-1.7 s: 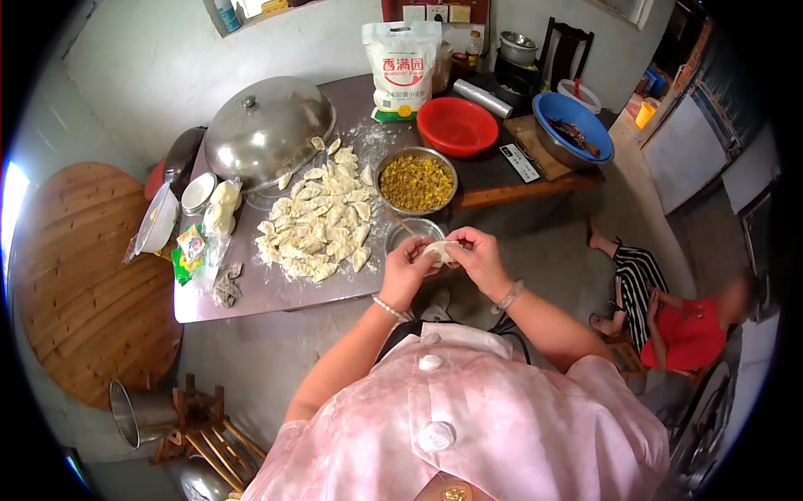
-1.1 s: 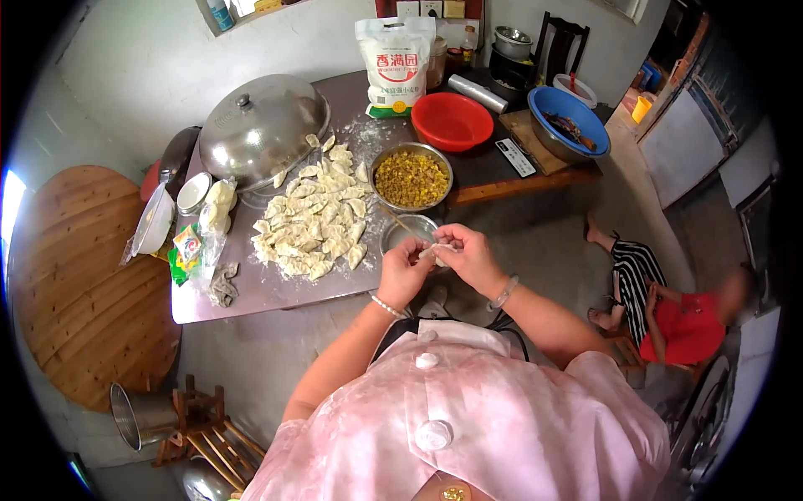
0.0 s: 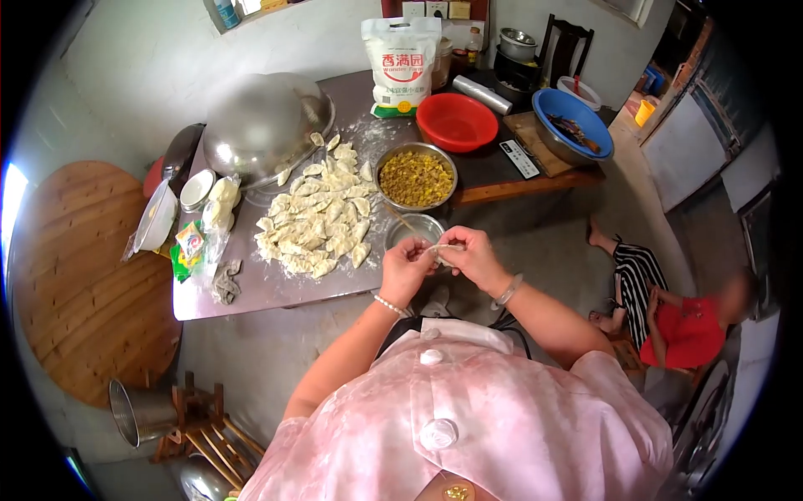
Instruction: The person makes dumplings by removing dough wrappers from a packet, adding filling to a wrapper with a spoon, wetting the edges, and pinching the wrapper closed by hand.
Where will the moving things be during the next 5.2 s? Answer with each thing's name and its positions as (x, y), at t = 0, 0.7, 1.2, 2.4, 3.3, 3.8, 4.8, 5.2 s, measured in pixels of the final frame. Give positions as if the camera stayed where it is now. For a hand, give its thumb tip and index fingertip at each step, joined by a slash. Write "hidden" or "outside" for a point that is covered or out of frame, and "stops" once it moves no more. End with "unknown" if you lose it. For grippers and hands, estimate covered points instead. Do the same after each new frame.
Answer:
left hand: (433, 248)/(431, 248) (436, 254)/(433, 250) (433, 251)/(431, 244) (433, 254)/(433, 242) (440, 261)/(438, 250) (446, 260)/(444, 247) (448, 262)/(437, 236) (440, 254)/(438, 247)
right hand: (439, 248)/(440, 248) (443, 244)/(444, 238) (441, 252)/(440, 234) (436, 264)/(431, 235) (452, 249)/(448, 233) (463, 237)/(457, 227) (450, 254)/(443, 249) (450, 258)/(443, 250)

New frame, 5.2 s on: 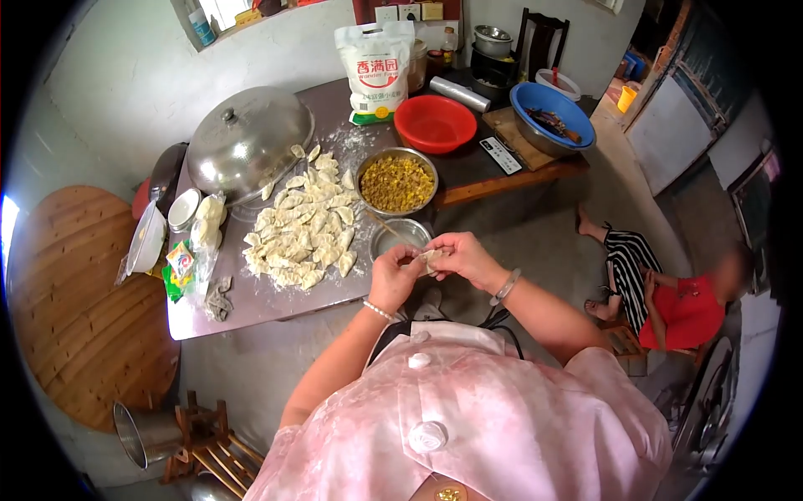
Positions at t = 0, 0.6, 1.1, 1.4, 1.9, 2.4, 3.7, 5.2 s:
hand-folded dumpling: (430, 259) (433, 258) (434, 258) (430, 260) (427, 268) (393, 270) (318, 296) hidden
left hand: (422, 258)/(419, 251) (422, 260)/(418, 256) (419, 264)/(419, 261) (425, 268)/(420, 253) (421, 276)/(426, 266) (392, 280)/(395, 267) (321, 302)/(318, 299) (328, 298)/(327, 297)
right hand: (431, 261)/(425, 254) (435, 263)/(428, 255) (437, 262)/(430, 254) (436, 265)/(428, 255) (457, 257)/(446, 240) (556, 210)/(554, 210) (501, 269)/(499, 266) (510, 276)/(509, 276)

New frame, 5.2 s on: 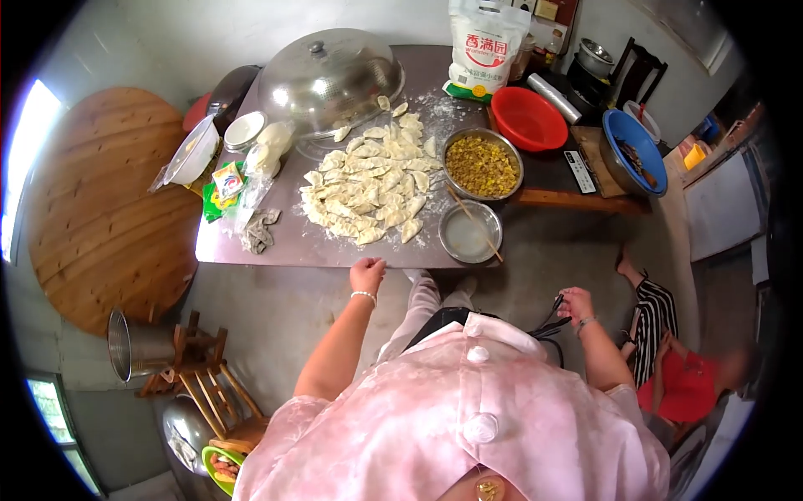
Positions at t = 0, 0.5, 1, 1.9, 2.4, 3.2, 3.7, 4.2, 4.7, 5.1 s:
clear plastic packet of dough wrappers: (269, 149) (269, 149) (269, 149) (269, 149) (269, 149) (264, 146) (250, 217) (285, 244) (289, 243) (291, 241)
left hand: (382, 260)/(380, 259) (398, 247)/(397, 247) (373, 254)/(372, 252) (294, 199)/(291, 195) (271, 175)/(269, 176) (251, 155)/(252, 155) (234, 242)/(238, 232) (296, 268)/(298, 267) (275, 263)/(276, 273) (288, 250)/(286, 259)
right hand: (562, 293)/(561, 293) (565, 298)/(563, 296) (563, 296)/(562, 293) (551, 279)/(550, 276) (552, 284)/(552, 281) (556, 300)/(554, 297) (563, 311)/(560, 308) (570, 306)/(566, 303) (568, 310)/(564, 305) (571, 307)/(571, 303)

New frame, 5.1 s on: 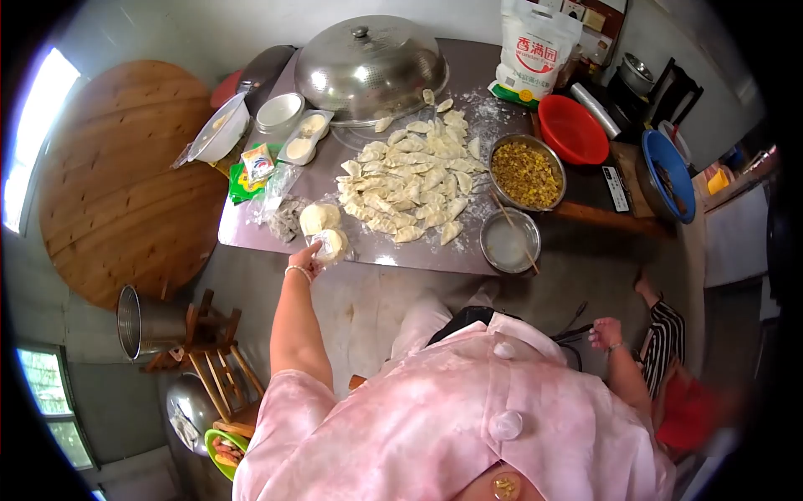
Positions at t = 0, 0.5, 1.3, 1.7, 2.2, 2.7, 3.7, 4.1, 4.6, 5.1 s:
clear plastic packet of dough wrappers: (324, 232) (326, 234) (327, 231) (321, 232) (378, 260) (442, 275) (490, 274) (490, 275) (490, 288) (488, 286)
left hand: (319, 241)/(317, 251) (336, 266)/(338, 269) (324, 254)/(326, 260) (306, 235)/(312, 241) (356, 255)/(363, 264) (418, 268)/(423, 279) (468, 247)/(472, 242) (487, 257)/(491, 255) (488, 265)/(489, 264) (475, 264)/(478, 261)
right hand: (595, 324)/(595, 320) (612, 317)/(619, 308) (642, 295)/(641, 296) (604, 238)/(603, 248) (445, 269)/(443, 248) (472, 276)/(470, 269) (516, 258)/(513, 252) (507, 266)/(510, 254) (498, 274)/(507, 271) (492, 273)/(501, 268)

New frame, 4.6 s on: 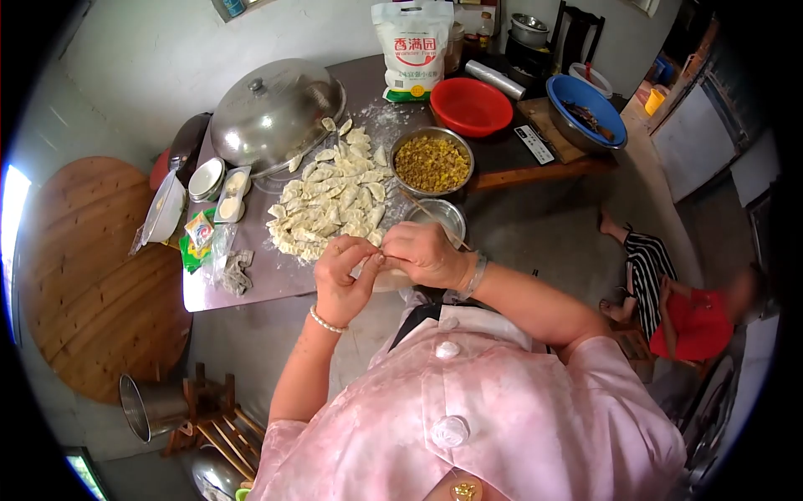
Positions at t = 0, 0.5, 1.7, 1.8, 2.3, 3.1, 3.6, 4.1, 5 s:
clear plastic packet of dough wrappers: (390, 276) (387, 275) (377, 251) (376, 252) (345, 243) (279, 279) (275, 272) (267, 269) (274, 274)
left hand: (375, 256)/(374, 254) (361, 258)/(362, 255) (333, 245)/(338, 250) (332, 248)/(338, 250) (335, 264)/(362, 240) (254, 275)/(266, 268) (263, 261)/(255, 268) (293, 284)/(273, 271) (265, 260)/(268, 261)
right hand: (387, 260)/(394, 255) (380, 261)/(388, 255) (372, 237)/(375, 235) (369, 232)/(373, 231) (344, 224)/(348, 222) (424, 240)/(423, 242) (479, 221)/(477, 222) (471, 228)/(469, 228) (480, 229)/(478, 230)

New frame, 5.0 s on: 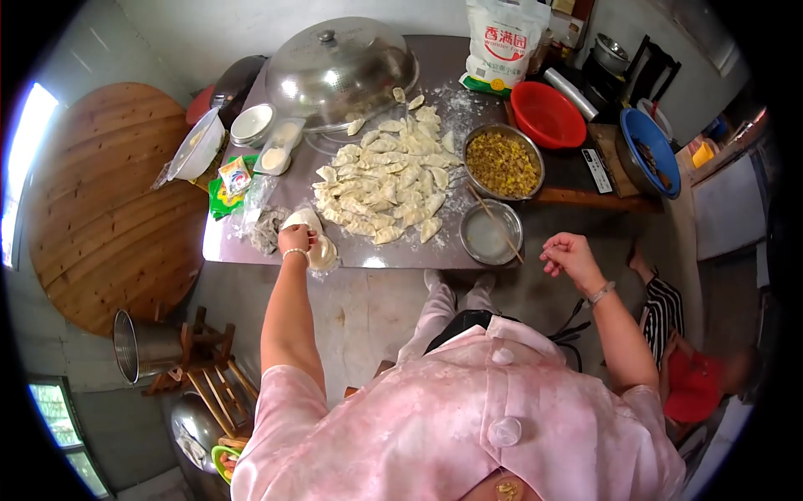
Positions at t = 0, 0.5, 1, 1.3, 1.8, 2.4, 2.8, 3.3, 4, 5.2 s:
clear plastic packet of dough wrappers: (312, 240) (312, 242) (314, 243) (314, 241) (314, 245) (308, 237) (310, 239) (319, 238) (365, 254) (375, 241)
left hand: (306, 224)/(309, 226) (320, 239)/(329, 237) (321, 239)/(321, 240) (319, 244)/(318, 243) (326, 242)/(327, 239) (339, 265)/(334, 256) (315, 250)/(313, 261) (327, 262)/(330, 262) (394, 273)/(388, 272) (346, 220)/(348, 222)

